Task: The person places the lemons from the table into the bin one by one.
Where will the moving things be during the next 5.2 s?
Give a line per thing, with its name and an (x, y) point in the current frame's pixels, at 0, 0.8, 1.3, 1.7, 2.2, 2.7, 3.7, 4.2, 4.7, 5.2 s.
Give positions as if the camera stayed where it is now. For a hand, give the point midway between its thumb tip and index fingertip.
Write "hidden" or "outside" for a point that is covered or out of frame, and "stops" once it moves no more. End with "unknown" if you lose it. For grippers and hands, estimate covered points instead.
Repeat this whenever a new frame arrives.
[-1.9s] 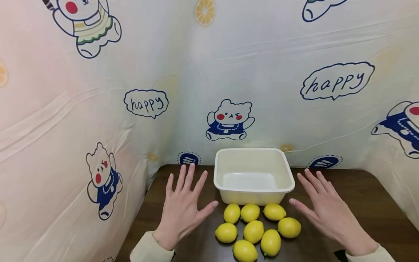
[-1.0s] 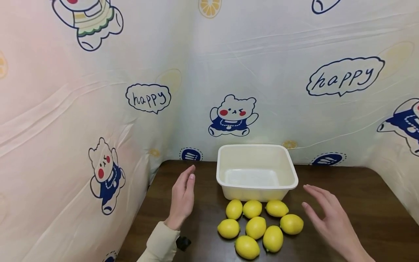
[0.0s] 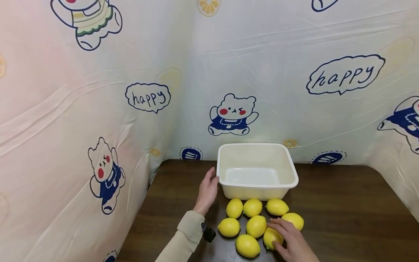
yellow lemon: (272, 238) (272, 238) (273, 240) (272, 243) (275, 246) (277, 245) (278, 244) (277, 242) (280, 236) (284, 227)
left hand: (210, 172) (214, 170) (217, 168) stops
right hand: (264, 234) (261, 242) (263, 243) (262, 244) (262, 247) (261, 250) (261, 251) (262, 248) (267, 241) (270, 230)

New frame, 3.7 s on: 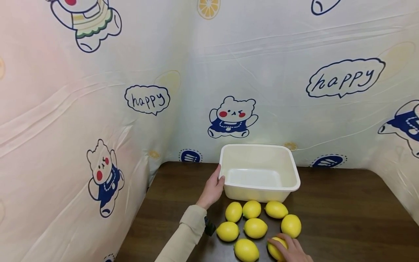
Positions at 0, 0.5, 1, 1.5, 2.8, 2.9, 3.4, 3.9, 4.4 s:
yellow lemon: (277, 248) (276, 247) (280, 240) (283, 231) (287, 218) (288, 217) (291, 213) (294, 206) (295, 199)
right hand: (260, 255) (261, 252) (266, 245) (270, 234) (274, 221) (275, 220) (278, 217) (282, 210) (284, 203)

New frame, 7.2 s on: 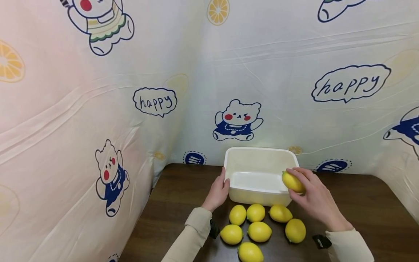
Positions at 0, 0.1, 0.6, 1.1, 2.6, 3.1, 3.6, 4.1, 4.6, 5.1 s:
yellow lemon: (294, 181) (294, 181) (292, 180) (289, 180) (242, 174) stops
right hand: (284, 182) (283, 181) (282, 180) (281, 180) (287, 181) (291, 184) (288, 195) (283, 212) (285, 221) (283, 230)

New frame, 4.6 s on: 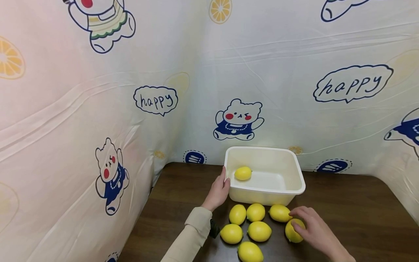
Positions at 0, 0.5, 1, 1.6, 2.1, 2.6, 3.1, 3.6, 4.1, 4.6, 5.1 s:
right hand: (285, 221) (283, 230) (283, 233) (286, 237) (286, 238) (284, 238) (284, 238) (287, 239) stops

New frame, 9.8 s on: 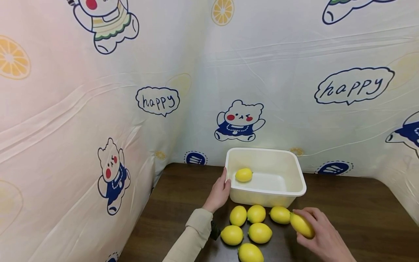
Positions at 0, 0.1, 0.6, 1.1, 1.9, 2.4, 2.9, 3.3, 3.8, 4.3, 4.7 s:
yellow lemon: (302, 225) (303, 224) (303, 219) (303, 213) (301, 205) (300, 200) (298, 196) (299, 193) (300, 190) (297, 185) (297, 183)
right hand: (289, 224) (289, 224) (290, 218) (291, 211) (290, 204) (290, 201) (289, 197) (290, 195) (291, 192) (288, 187) (288, 185)

